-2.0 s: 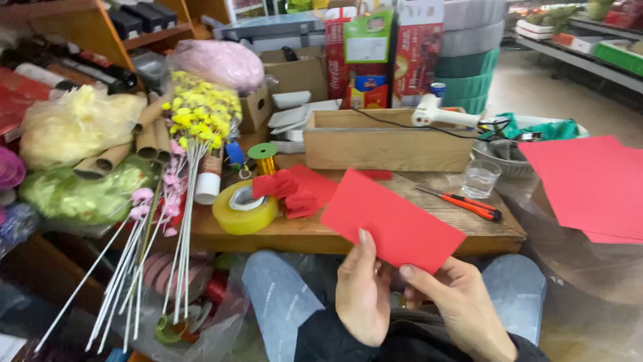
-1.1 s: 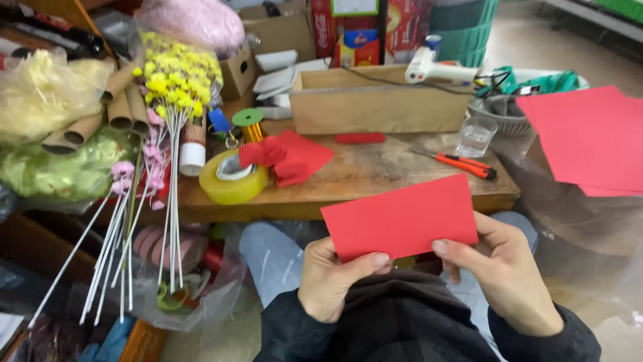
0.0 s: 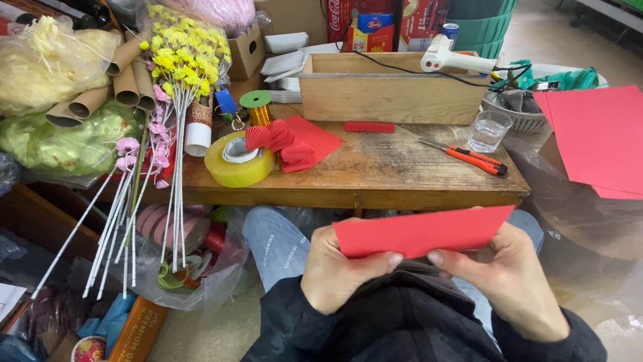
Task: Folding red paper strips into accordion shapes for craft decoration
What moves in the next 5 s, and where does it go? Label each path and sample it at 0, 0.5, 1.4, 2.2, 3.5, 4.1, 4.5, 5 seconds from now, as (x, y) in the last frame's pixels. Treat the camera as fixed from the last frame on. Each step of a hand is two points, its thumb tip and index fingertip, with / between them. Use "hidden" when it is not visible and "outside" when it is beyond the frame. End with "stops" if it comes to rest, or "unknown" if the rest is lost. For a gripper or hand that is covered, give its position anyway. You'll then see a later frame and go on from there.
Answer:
partly pleated red paper strip: (420, 233) (417, 255) (421, 285) (418, 268) (421, 254) (429, 238) (433, 232) (416, 221)
left hand: (400, 258)/(391, 238) (387, 258)/(387, 243) (350, 234)/(353, 194) (432, 249)/(436, 236) (433, 228)/(424, 231) (415, 236)/(408, 222) (408, 229)/(404, 217) (389, 207)/(378, 197)
right hand: (430, 258)/(433, 245) (446, 251)/(437, 247) (494, 271)/(466, 283) (440, 247)/(441, 224) (446, 225)/(436, 209) (475, 215)/(477, 205) (494, 213)/(498, 196) (483, 230)/(478, 213)

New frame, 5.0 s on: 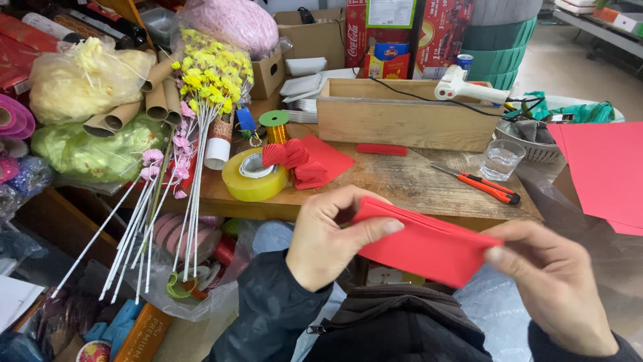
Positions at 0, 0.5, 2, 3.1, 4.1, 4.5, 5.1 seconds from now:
partly pleated red paper strip: (424, 241) (415, 252) (428, 282) (432, 288) (415, 231) (415, 241) (409, 228)
left hand: (399, 226)/(388, 216) (420, 215)/(401, 197) (435, 226)/(433, 228) (443, 225)/(432, 224) (374, 230)/(343, 165) (402, 226)/(406, 219) (417, 250)/(412, 238)
right hand: (491, 255)/(486, 238) (433, 242)/(416, 235) (449, 225)/(435, 222) (435, 239)/(437, 254) (470, 265)/(471, 266) (509, 227)/(506, 214) (428, 255)/(433, 229)

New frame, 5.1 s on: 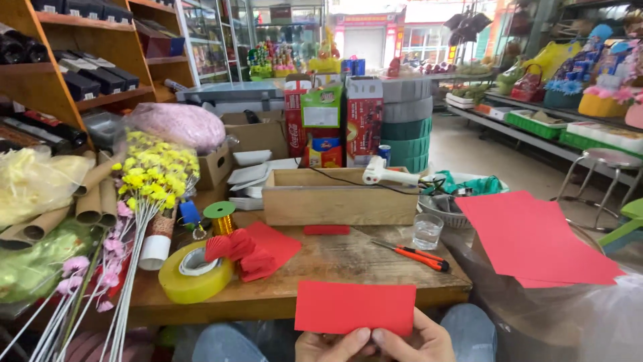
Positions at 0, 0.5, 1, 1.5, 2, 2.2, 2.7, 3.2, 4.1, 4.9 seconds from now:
partly pleated red paper strip: (356, 308) (369, 320) (370, 327) (372, 350) outside outside outside (374, 360) (367, 361) (369, 331)
left hand: (366, 331)/(360, 318) (365, 350)/(358, 343) (365, 352)/(359, 345) (357, 354)/(357, 344) (308, 361)/(321, 347) (280, 340)/(289, 328) outside/(372, 360) (369, 353)/(370, 348) (367, 336)/(368, 350) (329, 335)/(321, 336)
right hand: (377, 334)/(378, 306) (393, 341)/(396, 314) (385, 350)/(393, 338) (396, 356)/(390, 344) (443, 351)/(426, 350) (454, 351)/(434, 359) (420, 353)/(390, 335) (397, 341)/(394, 319) (373, 341)/(368, 324) (415, 303)/(413, 294)

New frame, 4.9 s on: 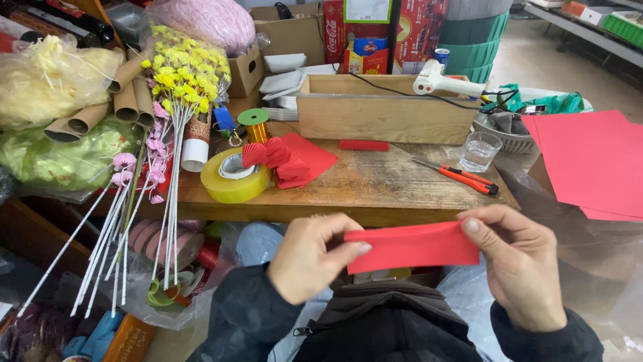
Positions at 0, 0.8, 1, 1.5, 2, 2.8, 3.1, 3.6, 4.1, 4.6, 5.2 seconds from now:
partly pleated red paper strip: (412, 247) (395, 251) (398, 270) (397, 280) (392, 283) (370, 237) (384, 206) (430, 210) (412, 226) (418, 225) (425, 239)
left hand: (369, 246)/(360, 246) (380, 210)/(379, 202) (397, 222)/(399, 216) (408, 218)/(402, 228) (413, 221)/(399, 220) (358, 175)/(361, 185) (407, 236)/(402, 233) (380, 230)/(368, 195) (410, 240)/(406, 237) (409, 239)/(387, 218) (413, 258)/(406, 248)
right hand: (467, 225)/(467, 216) (410, 242)/(404, 242) (406, 233)/(396, 239) (402, 245)/(401, 251) (394, 260)/(405, 270) (400, 283)/(395, 266) (405, 267)/(402, 248) (456, 233)/(460, 224) (419, 249)/(417, 238) (426, 246)/(429, 242) (426, 259)/(430, 260)

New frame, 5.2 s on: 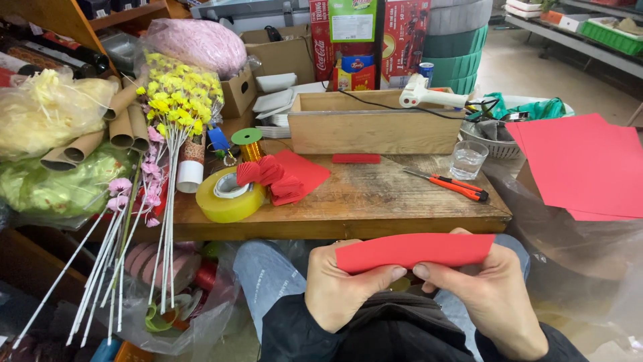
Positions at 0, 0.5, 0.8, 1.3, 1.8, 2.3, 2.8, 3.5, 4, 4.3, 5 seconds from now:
partly pleated red paper strip: (414, 250) (417, 281) (424, 311) (443, 299) (418, 286) (405, 294) (398, 286) (402, 289) (391, 264) (384, 258) (381, 271)
left hand: (403, 270)/(396, 261) (372, 278)/(379, 269) (365, 293)/(374, 293) (281, 241)/(292, 236) (404, 282)/(399, 283) (413, 274)/(415, 273) (404, 263)/(401, 270) (408, 263)/(398, 278) (380, 266)/(375, 269) (373, 258)/(368, 232) (373, 239)/(363, 225)
right hand: (416, 270)/(420, 271) (475, 281)/(452, 270) (489, 297)/(473, 301) (524, 288)/(490, 311) (477, 271)/(445, 232) (430, 270)/(424, 246) (417, 262)/(414, 241) (418, 252)/(416, 248) (395, 269)/(387, 245) (397, 256)/(386, 247) (385, 262)/(373, 264)

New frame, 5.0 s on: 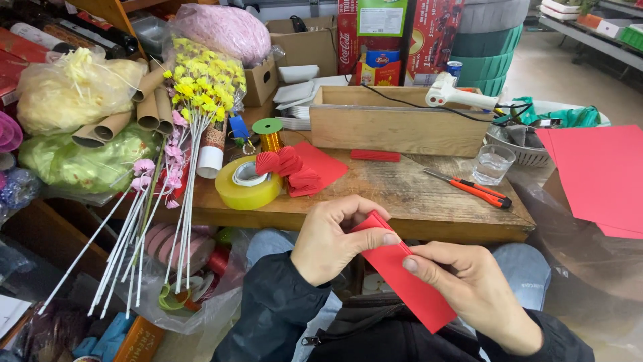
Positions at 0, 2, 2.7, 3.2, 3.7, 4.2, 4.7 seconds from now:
partly pleated red paper strip: (402, 273) (394, 252) (398, 214) (418, 243) (425, 255) (421, 250) (429, 265)
left hand: (397, 239)/(387, 225) (374, 214)/(367, 202) (393, 219)/(385, 211) (403, 264)/(391, 247) (413, 266)/(405, 257) (398, 258)/(396, 251) (352, 262)/(361, 257)

